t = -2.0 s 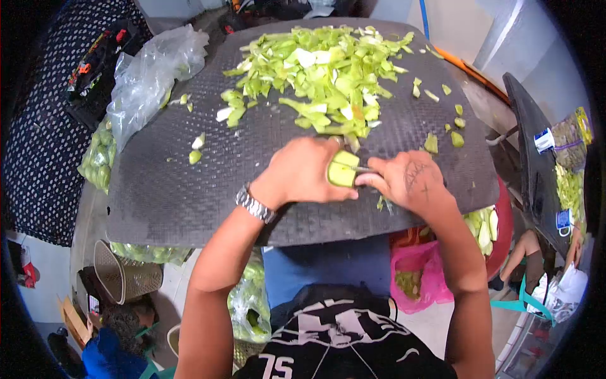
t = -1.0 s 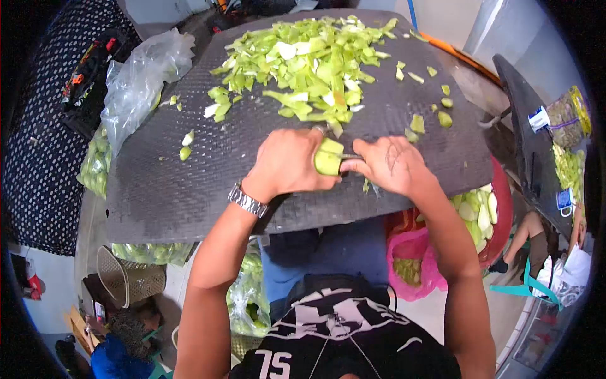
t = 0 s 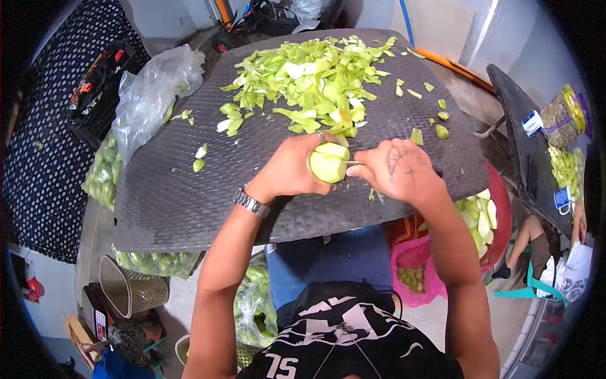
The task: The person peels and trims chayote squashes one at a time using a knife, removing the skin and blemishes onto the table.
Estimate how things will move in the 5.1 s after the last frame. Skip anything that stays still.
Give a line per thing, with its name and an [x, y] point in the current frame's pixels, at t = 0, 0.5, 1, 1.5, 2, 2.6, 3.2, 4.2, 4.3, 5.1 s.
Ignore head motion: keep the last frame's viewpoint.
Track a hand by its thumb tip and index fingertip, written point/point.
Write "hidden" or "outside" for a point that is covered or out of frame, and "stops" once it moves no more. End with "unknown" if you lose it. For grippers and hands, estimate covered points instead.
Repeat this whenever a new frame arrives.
large knife with dark handle: [353, 162] [343, 150] [359, 170] [335, 202] [323, 216] [332, 199] [331, 179] [339, 165] [332, 155] [326, 129]
peeled chayote: [328, 162] [329, 160] [317, 165] [283, 179] [282, 177] [283, 175] [287, 163] [300, 168] [292, 159] [304, 122]
left hand: [330, 188]/[336, 146] [330, 179]/[336, 153] [227, 153]/[240, 147] [279, 206]/[290, 143] [307, 188]/[288, 160] [312, 187]/[289, 160] [307, 170]/[285, 149] [318, 175]/[311, 160] [309, 161]/[299, 147] [319, 133]/[316, 119]
right hand: [354, 174]/[370, 168] [349, 173]/[359, 158] [358, 183]/[375, 185] [336, 236]/[350, 210] [311, 229]/[324, 234] [333, 215]/[336, 169] [341, 197]/[358, 154] [357, 177]/[363, 133] [347, 168]/[352, 124] [324, 143]/[310, 87]

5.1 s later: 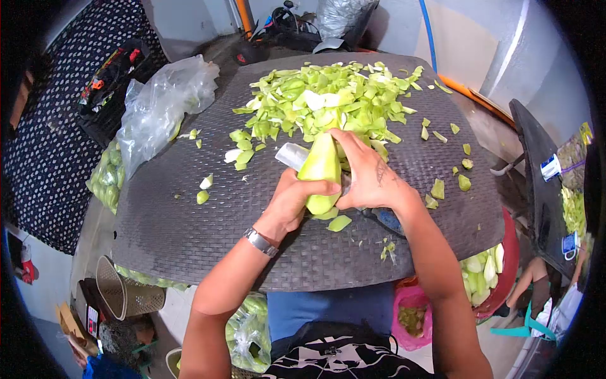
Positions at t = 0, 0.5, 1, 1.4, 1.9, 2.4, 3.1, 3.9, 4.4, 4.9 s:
large knife with dark handle: [345, 182] [350, 177] [354, 171] [345, 158] [353, 161] [358, 161] [353, 166] [365, 130] [358, 228] [312, 297]
peeled chayote: [321, 172] [321, 174] [322, 180] [308, 172] [320, 185] [325, 181] [319, 192] [281, 166] [290, 192] [286, 250]
peeled chayote half: hidden hidden hidden hidden hidden hidden [338, 190] [363, 210] stops
left hand: [337, 189]/[335, 168] [334, 190]/[332, 167] [335, 200]/[336, 174] [320, 180]/[321, 168] [326, 184]/[334, 179] [312, 189]/[330, 171] [317, 176]/[334, 177] [263, 142]/[290, 140] [278, 184]/[299, 160] [291, 251]/[283, 219]
right hand: [341, 196]/[332, 131] [347, 188]/[335, 134] [352, 184]/[339, 142] [361, 174]/[365, 139] [369, 165]/[378, 161] [375, 168]/[380, 160] [373, 174]/[375, 165] [378, 145]/[391, 138] [356, 267]/[351, 254] [295, 316]/[343, 253]

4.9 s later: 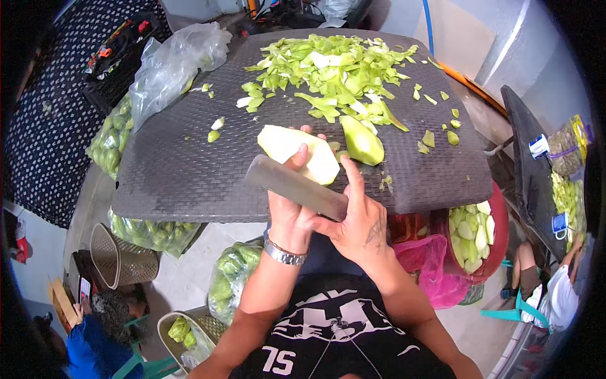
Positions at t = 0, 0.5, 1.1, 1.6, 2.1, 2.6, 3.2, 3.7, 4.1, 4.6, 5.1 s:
large knife with dark handle: [322, 199] [320, 182] [365, 87] [342, 178] [337, 183] [343, 203] [343, 209] [318, 199] [316, 194] [321, 204] [318, 205]
peeled chayote: [299, 153] [307, 157] [294, 155] [299, 153] [298, 156] [304, 153] [299, 147] [279, 142] [291, 153] [270, 145] [278, 153]
left hand: [305, 148]/[297, 129] [310, 155]/[308, 139] [267, 142]/[295, 130] [274, 136]/[297, 125] [273, 141]/[297, 131] [281, 133]/[313, 125] [274, 130]/[299, 120] [248, 134]/[269, 115] [258, 150]/[275, 129] [235, 142]/[252, 117] [242, 152]/[261, 126]
right hand: [306, 219]/[349, 158] [311, 199]/[336, 150] [375, 92]/[387, 95] [342, 198]/[341, 182] [337, 198]/[338, 182] [346, 222]/[345, 202] [350, 228]/[342, 216] [353, 233]/[325, 199] [346, 223]/[320, 187] [352, 241]/[327, 199] [350, 233]/[324, 199]

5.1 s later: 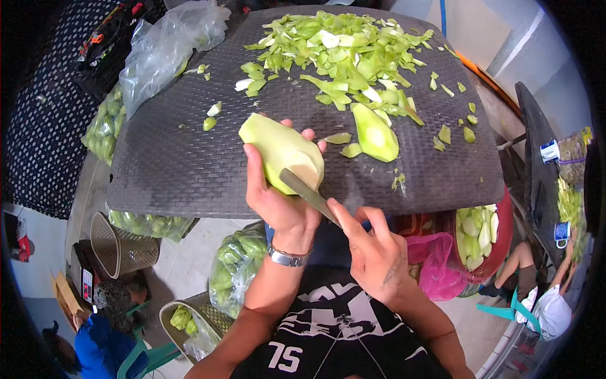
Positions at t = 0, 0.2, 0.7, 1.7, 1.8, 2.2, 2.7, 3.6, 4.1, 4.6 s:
large knife with dark handle: [327, 210] [328, 200] [330, 213] [332, 203] [333, 190] [342, 123] [343, 119] [334, 133] [338, 151] [333, 124]
peeled chayote: [282, 153] [290, 160] [271, 147] [285, 154] [284, 146] [303, 101] [304, 83] [299, 82] [305, 84] [297, 84]
left hand: [240, 152]/[261, 119] [250, 158]/[269, 125] [232, 146]/[251, 115] [271, 145]/[267, 123] [273, 134]/[265, 116] [279, 76]/[286, 79] [282, 60]/[309, 56] [277, 60]/[304, 60] [285, 60]/[309, 62] [276, 63]/[301, 60]
right hand: [359, 241]/[334, 207] [359, 234]/[337, 198] [354, 244]/[342, 218] [343, 224]/[347, 216] [342, 213]/[348, 204] [342, 136]/[346, 124] [339, 128]/[345, 128] [331, 143]/[337, 147] [339, 158]/[334, 162] [344, 147]/[341, 110]

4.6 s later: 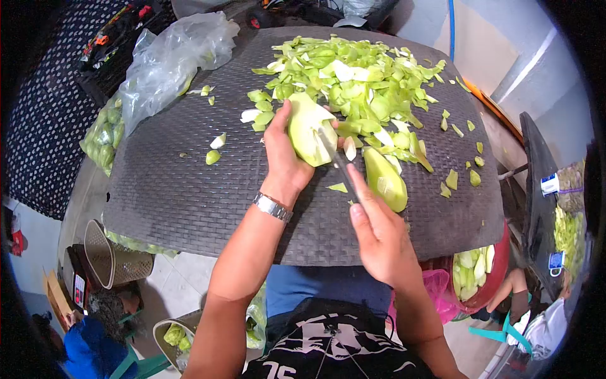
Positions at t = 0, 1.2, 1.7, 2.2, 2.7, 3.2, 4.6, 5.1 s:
large knife with dark handle: [348, 183] [332, 187] [347, 190] [372, 180] [349, 193] [368, 179] [367, 172] [364, 100]
peeled chayote: [311, 129] [310, 137] [305, 132] [326, 137] [318, 132] [316, 133] [310, 132] [329, 140]
left hand: [290, 103]/[316, 101] [276, 117]/[299, 112] [280, 107]/[306, 108] [315, 107]/[340, 110] [302, 105]/[332, 108] [293, 106]/[321, 106] [285, 101]/[315, 106] [315, 106]/[340, 113]
right hand: [357, 208]/[358, 168] [348, 226]/[342, 178] [350, 218]/[352, 195] [373, 197]/[377, 159] [351, 207]/[355, 166] [359, 204]/[358, 188] [358, 201]/[371, 169] [354, 115]/[363, 117]

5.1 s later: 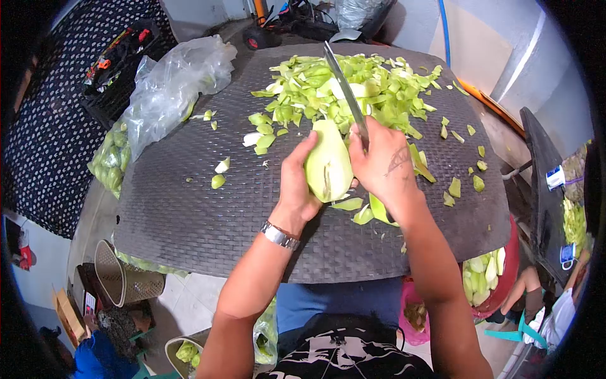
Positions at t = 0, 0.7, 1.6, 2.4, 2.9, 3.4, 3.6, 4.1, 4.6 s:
large knife with dark handle: [359, 118] [437, 149] [455, 184] [423, 222] [421, 219] [381, 240] [375, 242] [371, 242] [382, 180]
peeled chayote: [328, 161] [390, 216] hidden hidden hidden hidden hidden hidden hidden
peeled chayote half: [381, 208] [381, 208] [381, 208] [378, 200] [378, 191] [370, 230] [366, 238] [366, 246] [392, 248]
left hand: [311, 129]/[337, 133] [394, 222]/[396, 198] [415, 277]/[442, 257] [367, 224]/[372, 186] [369, 208]/[378, 172] [374, 241]/[374, 206] [371, 245]/[369, 215] [373, 259]/[369, 219] [394, 258]/[393, 227]
right hand: [350, 135]/[360, 135] [433, 166]/[425, 153] [447, 196]/[445, 192] [412, 227]/[406, 229] [406, 221]/[402, 220] [372, 261]/[395, 199] [367, 261]/[388, 200] [362, 260]/[381, 210] [387, 198]/[399, 185]

